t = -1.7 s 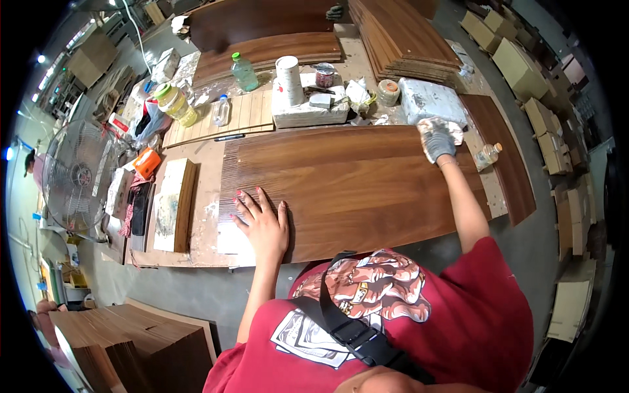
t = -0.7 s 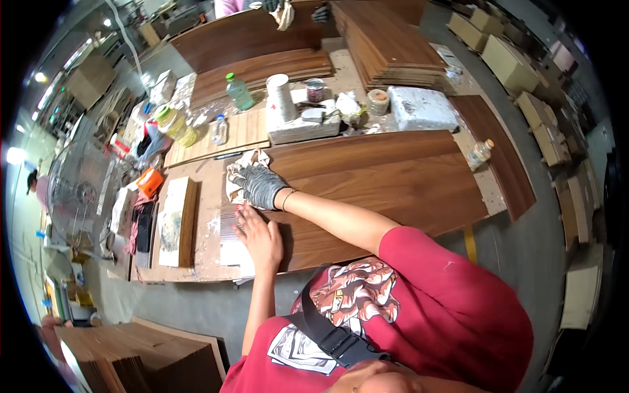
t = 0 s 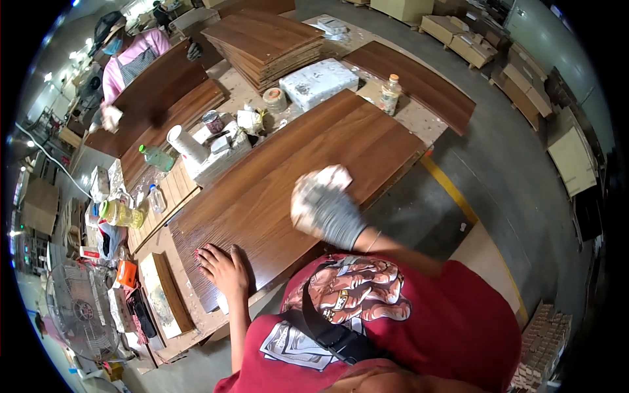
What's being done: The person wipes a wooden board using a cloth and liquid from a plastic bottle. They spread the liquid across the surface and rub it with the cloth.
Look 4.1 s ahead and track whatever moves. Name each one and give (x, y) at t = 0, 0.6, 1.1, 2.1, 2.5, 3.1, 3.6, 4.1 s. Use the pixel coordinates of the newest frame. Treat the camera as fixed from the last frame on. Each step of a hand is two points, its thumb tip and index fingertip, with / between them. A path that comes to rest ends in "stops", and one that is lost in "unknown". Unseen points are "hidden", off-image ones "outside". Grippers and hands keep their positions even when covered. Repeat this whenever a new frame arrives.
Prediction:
dark brown wooden board: (295, 189) (292, 188) (293, 194) (245, 169) (262, 135) (249, 135) (248, 160) (297, 207)
stained white cloth: (317, 195) (418, 140) (424, 131) (244, 116) (109, 214) (391, 22) (391, 102) (423, 137)
left hand: (232, 249)/(205, 247) (251, 305)/(221, 274) (229, 309)/(213, 293) (120, 247)/(121, 236) (99, 231)/(107, 211) (94, 223)/(96, 211) (151, 257)/(157, 250) (194, 275)/(202, 278)
right hand: (313, 206)/(306, 184) (417, 130)/(414, 127) (420, 121)/(419, 114) (261, 132)/(237, 109) (112, 223)/(99, 215) (387, 6)/(371, 5) (398, 77)/(390, 83) (416, 119)/(419, 129)

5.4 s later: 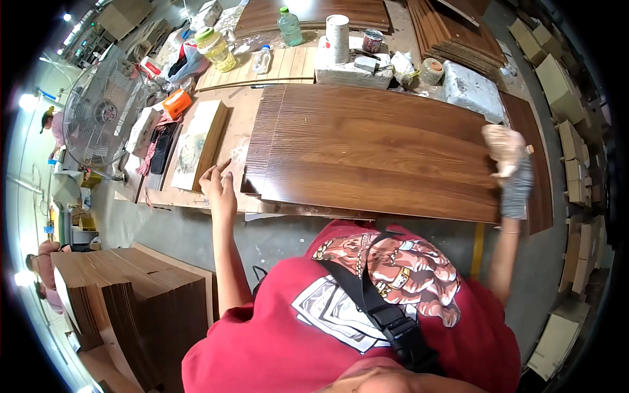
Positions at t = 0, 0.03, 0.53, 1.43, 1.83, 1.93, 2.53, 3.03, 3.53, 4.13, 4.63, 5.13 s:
stained white cloth: (502, 148) (479, 149) (296, 164) (397, 185) (526, 220) (521, 206) (294, 129) (471, 139) (431, 156) (487, 136) (438, 117) (500, 132)
left hand: (231, 173)/(229, 160) (231, 173)/(230, 160) (249, 163)/(251, 149) (295, 148)/(292, 130) (297, 148)/(295, 131) (294, 150)/(292, 132) (278, 141)/(269, 126) (284, 148)/(270, 132) (286, 149)/(274, 133) (288, 153)/(275, 136) (288, 153)/(274, 136) (297, 155)/(279, 138)
right hand: (504, 160)/(507, 143) (483, 161)/(484, 141) (292, 189)/(285, 166) (404, 194)/(404, 177) (519, 218)/(521, 214) (504, 206)/(509, 199) (291, 161)/(283, 133) (467, 136)/(462, 126) (422, 168)/(426, 149) (475, 128)/(479, 122) (432, 121)/(434, 115) (495, 125)/(495, 124)

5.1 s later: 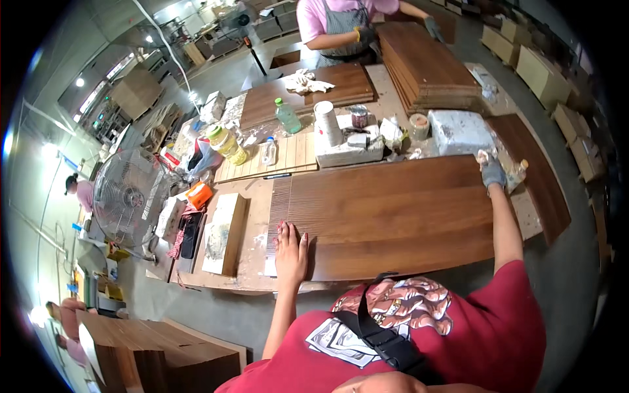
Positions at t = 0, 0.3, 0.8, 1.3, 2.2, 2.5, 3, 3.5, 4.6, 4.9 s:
stained white cloth: (486, 159) (481, 162) (400, 219) (473, 198) (513, 152) (510, 158) (516, 162) (502, 159) (520, 151) (497, 177)
plastic bottle with orange cap: (515, 176) (515, 176) (515, 176) (515, 176) (502, 172) (502, 173) (507, 175) (494, 174) (504, 163) (464, 199)
left hand: (303, 239)/(287, 226) (309, 233)/(294, 220) (303, 234)/(288, 222) (310, 229)/(295, 217) (545, 309)/(544, 298) (568, 308)/(565, 296) (518, 252)/(520, 241) (449, 283)/(447, 278) (428, 226)/(433, 223) (458, 230)/(441, 180)
right hand: (479, 155)/(480, 154) (472, 161)/(479, 150) (388, 232)/(393, 211) (480, 196)/(480, 191) (515, 153)/(515, 142) (511, 157)/(510, 146) (519, 157)/(522, 147) (503, 156)/(500, 149) (522, 157)/(524, 143) (499, 184)/(496, 166)

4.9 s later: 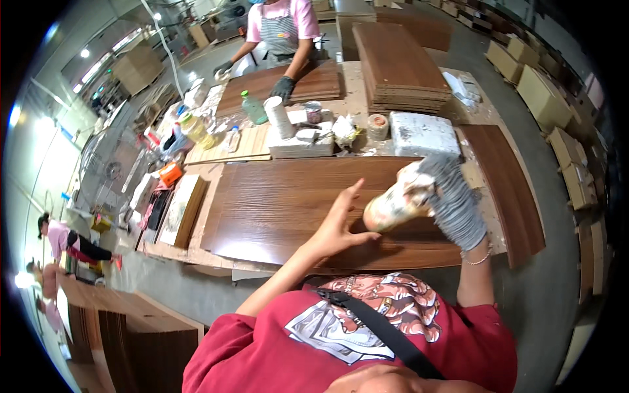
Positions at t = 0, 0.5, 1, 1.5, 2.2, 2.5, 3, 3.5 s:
stained white cloth: (419, 185) (387, 185) (395, 201) (399, 195) (367, 210) (392, 213) (381, 219) (378, 222)
plastic bottle with orange cap: (395, 205) (322, 198) (310, 212) (303, 212) (290, 212) (312, 216) (329, 241) (328, 244)
left hand: (375, 237)/(363, 181) (329, 231)/(313, 200) (322, 240)/(306, 212) (317, 241)/(303, 214) (310, 238)/(298, 218) (315, 249)/(305, 221) (317, 266)/(307, 236) (320, 267)/(308, 245)
right hand: (422, 193)/(418, 172) (381, 190)/(381, 175) (391, 214)/(390, 191) (395, 205)/(391, 189) (365, 217)/(356, 208) (394, 206)/(383, 204) (381, 213)/(369, 210) (379, 220)/(365, 216)

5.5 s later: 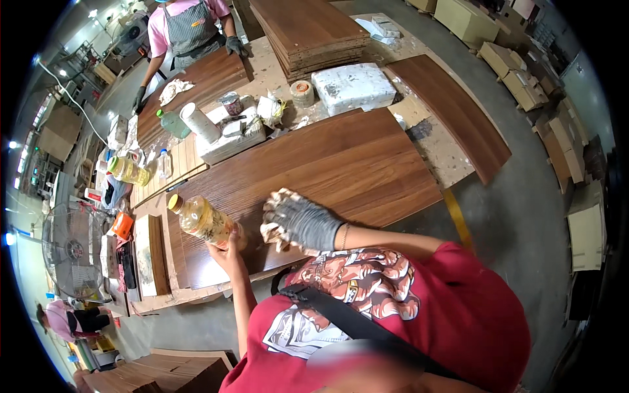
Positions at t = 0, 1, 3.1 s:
stained white cloth: (281, 218) (353, 126) (412, 175)
plastic bottle with orange cap: (205, 221) (165, 301) (230, 204)
left hand: (231, 229)/(213, 223) (177, 295)/(171, 291) (254, 211)/(241, 206)
right hand: (283, 229)/(269, 218) (340, 123)/(341, 115) (420, 162)/(414, 157)

